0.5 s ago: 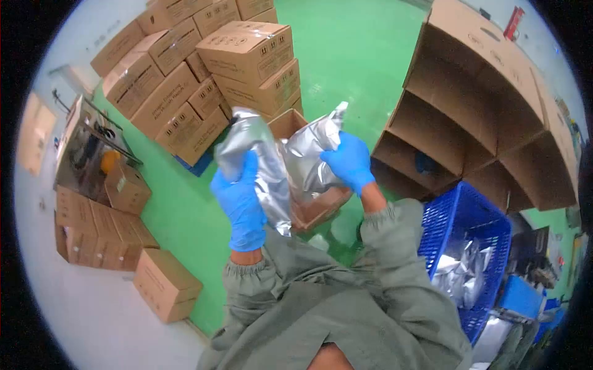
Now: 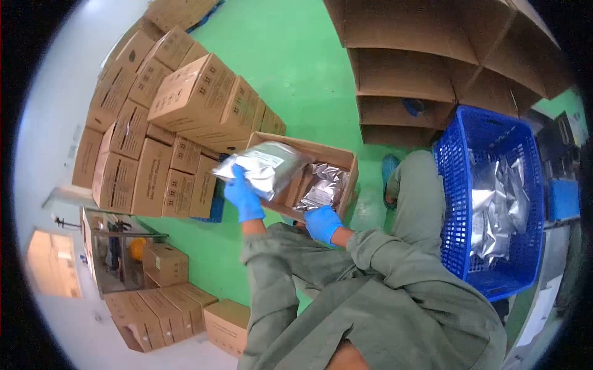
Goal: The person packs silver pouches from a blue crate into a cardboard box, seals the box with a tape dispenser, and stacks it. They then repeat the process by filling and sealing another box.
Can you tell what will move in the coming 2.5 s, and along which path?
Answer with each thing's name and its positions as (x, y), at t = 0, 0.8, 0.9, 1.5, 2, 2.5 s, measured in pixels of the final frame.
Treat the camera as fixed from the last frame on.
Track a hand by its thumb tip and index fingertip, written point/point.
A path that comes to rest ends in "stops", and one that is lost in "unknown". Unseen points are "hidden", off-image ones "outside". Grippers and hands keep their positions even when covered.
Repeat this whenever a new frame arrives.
silver foil pouch: (265, 166) (320, 174) stops
silver foil pouch: hidden (505, 203) (500, 197) (475, 107) (319, 139) (370, 124)
silver foil pouch: hidden hidden hidden hidden (495, 201) (415, 121)
left hand: (240, 174)/(231, 173) (276, 166)/(258, 162) (297, 153)/(279, 146) (456, 114)/(442, 95) (310, 133)/(299, 128) (388, 133)/(374, 130)
right hand: (306, 225)/(312, 222) (531, 211)/(524, 212) (524, 203)/(514, 204) (517, 174)/(521, 162) (517, 189)/(520, 195) (405, 143)/(408, 125)

